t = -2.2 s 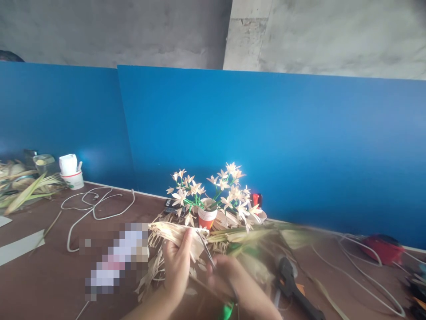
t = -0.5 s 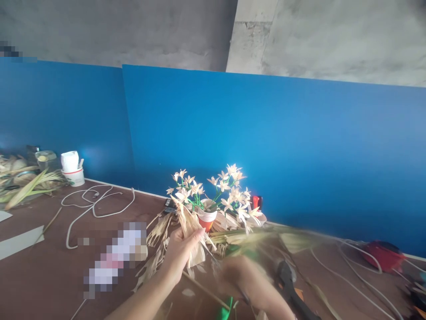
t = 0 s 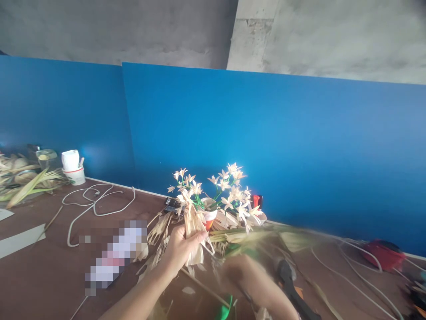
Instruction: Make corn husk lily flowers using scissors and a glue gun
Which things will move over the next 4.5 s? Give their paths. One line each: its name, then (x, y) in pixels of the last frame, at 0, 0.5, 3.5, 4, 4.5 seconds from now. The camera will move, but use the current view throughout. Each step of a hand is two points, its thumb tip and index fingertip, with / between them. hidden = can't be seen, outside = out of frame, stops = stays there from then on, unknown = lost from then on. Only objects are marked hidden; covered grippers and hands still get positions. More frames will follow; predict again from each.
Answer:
green-handled scissors: (217, 266) (215, 269) hidden (228, 259) (226, 263)
left hand: (208, 231)/(206, 235) (206, 229)/(204, 234) (200, 229)/(202, 233) (197, 224)/(192, 242) (205, 230)/(203, 238)

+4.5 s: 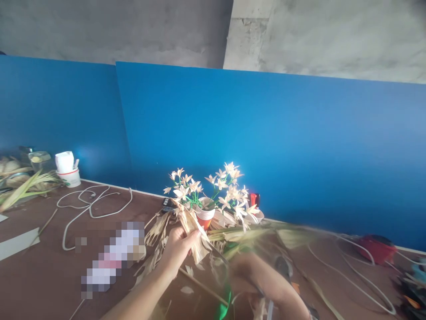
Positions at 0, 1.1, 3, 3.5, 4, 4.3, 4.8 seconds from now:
large dried corn husk: (192, 230) (200, 241) (196, 232) (180, 227) (186, 246) (179, 264) (138, 254)
small corn husk petal: hidden hidden hidden hidden hidden (198, 266) (192, 276)
left hand: (202, 230)/(201, 238) (209, 242)/(206, 247) (205, 235)/(203, 243) (197, 227)/(198, 237) (199, 243)/(205, 255) (167, 263)/(181, 268) (150, 270)/(165, 268)
right hand: (231, 286)/(231, 285) (232, 295)/(231, 292) (232, 288)/(230, 286) (234, 304)/(226, 290) unknown

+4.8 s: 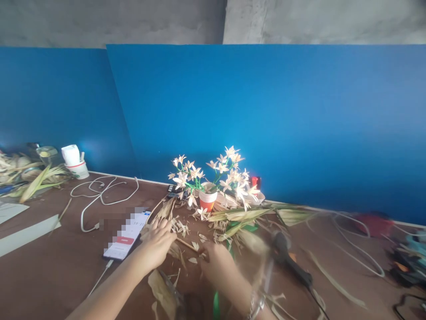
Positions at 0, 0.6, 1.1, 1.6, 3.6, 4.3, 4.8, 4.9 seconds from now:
large dried corn husk: (148, 233) (150, 242) stops
small corn husk petal: (198, 250) (205, 236) (209, 228) (210, 226) (188, 217) (191, 220) (194, 223) (194, 223)
left hand: (161, 247)/(173, 245) (202, 235)/(203, 235) (208, 225)/(212, 225) (211, 232)/(212, 215) (191, 216)/(188, 217) (195, 222)/(193, 222) (198, 226)/(195, 226) (199, 226)/(195, 226)
right hand: (202, 263)/(197, 262) (203, 235)/(206, 241) (209, 227)/(211, 233) (213, 228)/(214, 232) (200, 280)/(195, 273) (202, 250)/(200, 240) (203, 246)/(203, 239) (202, 246)/(202, 240)

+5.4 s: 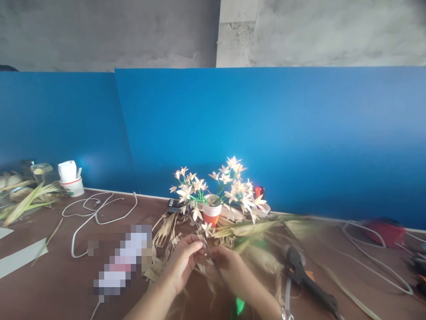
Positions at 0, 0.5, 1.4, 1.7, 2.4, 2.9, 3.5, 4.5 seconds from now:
green-handled scissors: (211, 257) (211, 256) (212, 257) (212, 257) (220, 257) (226, 257) (224, 257) (213, 254)
small corn husk petal: (202, 240) (202, 242) (203, 242) (203, 243) (207, 244) (211, 254) (214, 259) (206, 243)
left hand: (204, 244)/(202, 244) (204, 244)/(201, 244) (205, 246)/(202, 244) (205, 245)/(203, 245) (206, 249)/(206, 247) (215, 255)/(213, 254) (216, 260)/(212, 262) (207, 246)/(205, 248)
right hand: (206, 268)/(207, 262) (206, 268)/(207, 263) (209, 269)/(209, 262) (210, 269)/(209, 262) (213, 261)/(209, 250) (216, 252)/(218, 244) (215, 255)/(216, 244) (217, 266)/(210, 259)

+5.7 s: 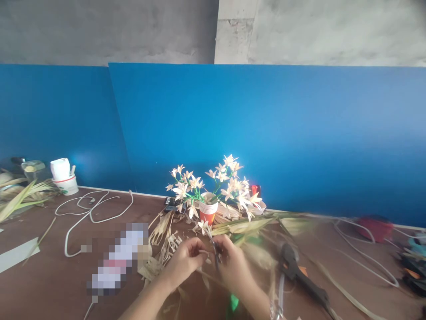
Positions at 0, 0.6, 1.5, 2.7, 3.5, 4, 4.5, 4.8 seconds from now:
green-handled scissors: (216, 252) (215, 253) (210, 251) (216, 252) (218, 255) (214, 277) (209, 308) (209, 308)
small corn husk petal: (204, 252) (204, 247) (202, 241) (200, 239) (197, 233) (189, 226) (197, 237) (206, 250)
left hand: (212, 253)/(209, 255) (205, 244)/(203, 244) (203, 244)/(201, 247) (202, 243)/(199, 241) (195, 232)/(195, 231) (190, 228)/(189, 227) (198, 238)/(195, 236) (208, 250)/(208, 249)
right hand: (215, 258)/(211, 247) (206, 255)/(208, 250) (211, 264)/(207, 256) (226, 263)/(221, 252) (225, 267)/(219, 259) (228, 296)/(221, 297) (216, 266)/(207, 254) (213, 253)/(207, 254)

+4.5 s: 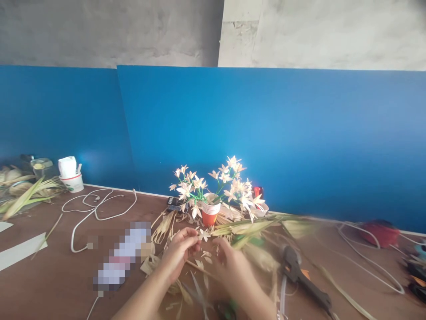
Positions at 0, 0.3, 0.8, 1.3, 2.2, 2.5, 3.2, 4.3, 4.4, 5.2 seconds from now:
small corn husk petal: (200, 236) (208, 250) (200, 236) (183, 221) (205, 242) (204, 241) (199, 238) (209, 249) (209, 248) (171, 230)
thin wooden stick: (206, 273) (206, 273) (206, 273) (207, 243) (205, 243) (204, 241) (211, 241) (224, 242) (223, 242) (213, 242)
left hand: (201, 238)/(197, 236) (210, 250)/(210, 249) (202, 239)/(204, 244) (184, 223)/(184, 225) (208, 242)/(210, 243) (206, 244)/(206, 250) (198, 242)/(200, 248) (213, 252)/(214, 253) (213, 252)/(213, 255) (166, 233)/(161, 238)
right hand: (218, 266)/(209, 254) (215, 253)/(209, 254) (219, 273)/(213, 269) (224, 253)/(223, 261) (214, 254)/(205, 238) (216, 256)/(203, 243) (221, 254)/(213, 244) (211, 245)/(213, 254) (211, 246)/(213, 253) (212, 253)/(214, 261)

